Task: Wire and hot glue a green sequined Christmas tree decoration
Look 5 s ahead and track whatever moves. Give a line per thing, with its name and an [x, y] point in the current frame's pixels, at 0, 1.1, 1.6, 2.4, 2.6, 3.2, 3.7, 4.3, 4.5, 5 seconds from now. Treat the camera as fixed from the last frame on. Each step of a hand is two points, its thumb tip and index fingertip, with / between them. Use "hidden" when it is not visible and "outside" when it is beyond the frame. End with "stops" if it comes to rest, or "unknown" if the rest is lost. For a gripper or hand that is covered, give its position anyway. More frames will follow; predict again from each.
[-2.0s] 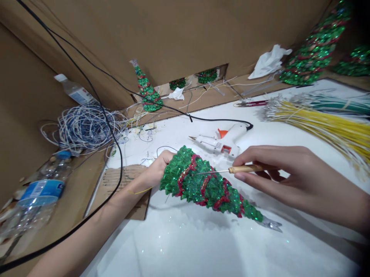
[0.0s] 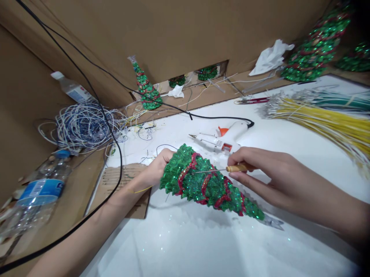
right hand: [235, 176]/[232, 174] [235, 176]/[228, 174] [234, 176]/[224, 174] [233, 179]/[229, 176] [233, 175]/[224, 171] [236, 173]/[227, 172] [235, 177]/[225, 170] [235, 174]/[225, 172] [236, 177]/[230, 176] [235, 169]/[226, 165]

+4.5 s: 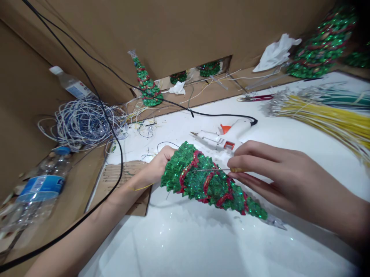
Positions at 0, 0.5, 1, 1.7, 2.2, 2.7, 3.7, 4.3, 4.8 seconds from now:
wooden-handled awl: [234, 169] [234, 162] [230, 161] [230, 162] [229, 164] [231, 161] [234, 164] [232, 161] [232, 162]
right hand: [240, 175]/[233, 174] [239, 167]/[230, 164] [236, 164]/[230, 160] [236, 163]/[231, 160] [233, 164]/[228, 160] [233, 166]/[226, 160] [233, 165]/[231, 162] [234, 166]/[227, 161] [234, 167]/[227, 163]

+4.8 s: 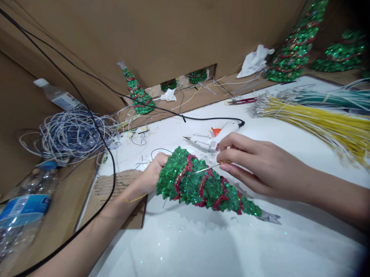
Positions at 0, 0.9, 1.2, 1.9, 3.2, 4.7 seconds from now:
right hand: [225, 168]/[219, 165] [223, 166]/[222, 163] [225, 168]/[221, 166] [227, 165]/[227, 167] [225, 169]/[220, 162] [228, 164]/[226, 163]

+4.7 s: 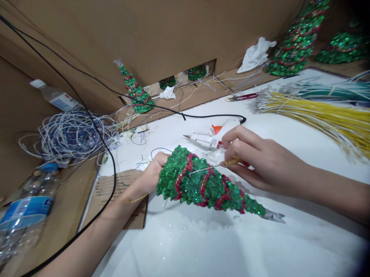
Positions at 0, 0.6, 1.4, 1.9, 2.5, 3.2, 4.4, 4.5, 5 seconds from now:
wooden-handled awl: [226, 163] [226, 163] [224, 162] [224, 163] [228, 160] [232, 155] [236, 150] [237, 149] [244, 139]
right hand: [230, 162]/[228, 162] [228, 165]/[224, 162] [228, 169]/[219, 164] [228, 169]/[217, 164] [230, 168]/[225, 161] [234, 160]/[229, 158] [237, 156]/[230, 152] [238, 155]/[230, 151] [248, 145]/[241, 141]

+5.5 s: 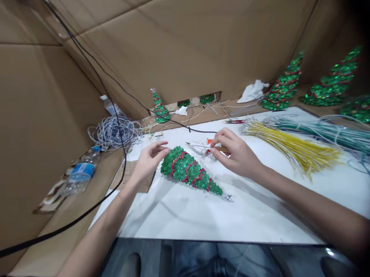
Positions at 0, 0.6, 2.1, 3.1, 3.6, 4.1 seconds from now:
wooden-handled awl: [213, 148] [215, 148] [215, 153] [208, 164] stops
left hand: [169, 150]/[169, 144] [178, 161]/[178, 149] [177, 154]/[175, 145] [181, 170]/[183, 168] stops
right hand: [214, 150]/[211, 149] [215, 150]/[213, 150] [214, 156]/[212, 155] [211, 165]/[210, 166] [212, 165]/[209, 164] [208, 168]/[209, 164]

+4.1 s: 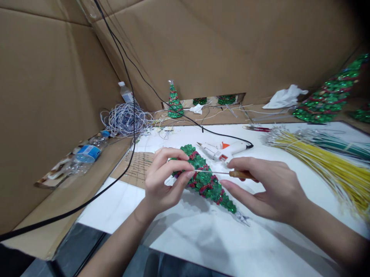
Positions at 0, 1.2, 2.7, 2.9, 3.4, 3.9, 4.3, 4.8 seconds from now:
wooden-handled awl: [231, 173] [235, 170] [230, 173] [229, 173] [228, 170] [228, 171] [228, 170] [234, 150]
left hand: [191, 170]/[194, 170] [185, 166]/[188, 167] [193, 174]/[196, 172] [192, 172]/[195, 172] [190, 170]/[194, 170] [194, 174]/[194, 172] [193, 172]/[194, 172] [174, 155]/[174, 147]
right hand: [227, 177]/[230, 172] [236, 169]/[236, 170] [228, 175]/[232, 174] [228, 175]/[233, 175] [228, 175]/[231, 176] [228, 175]/[229, 171] [229, 175]/[230, 173] [237, 152]/[234, 152]

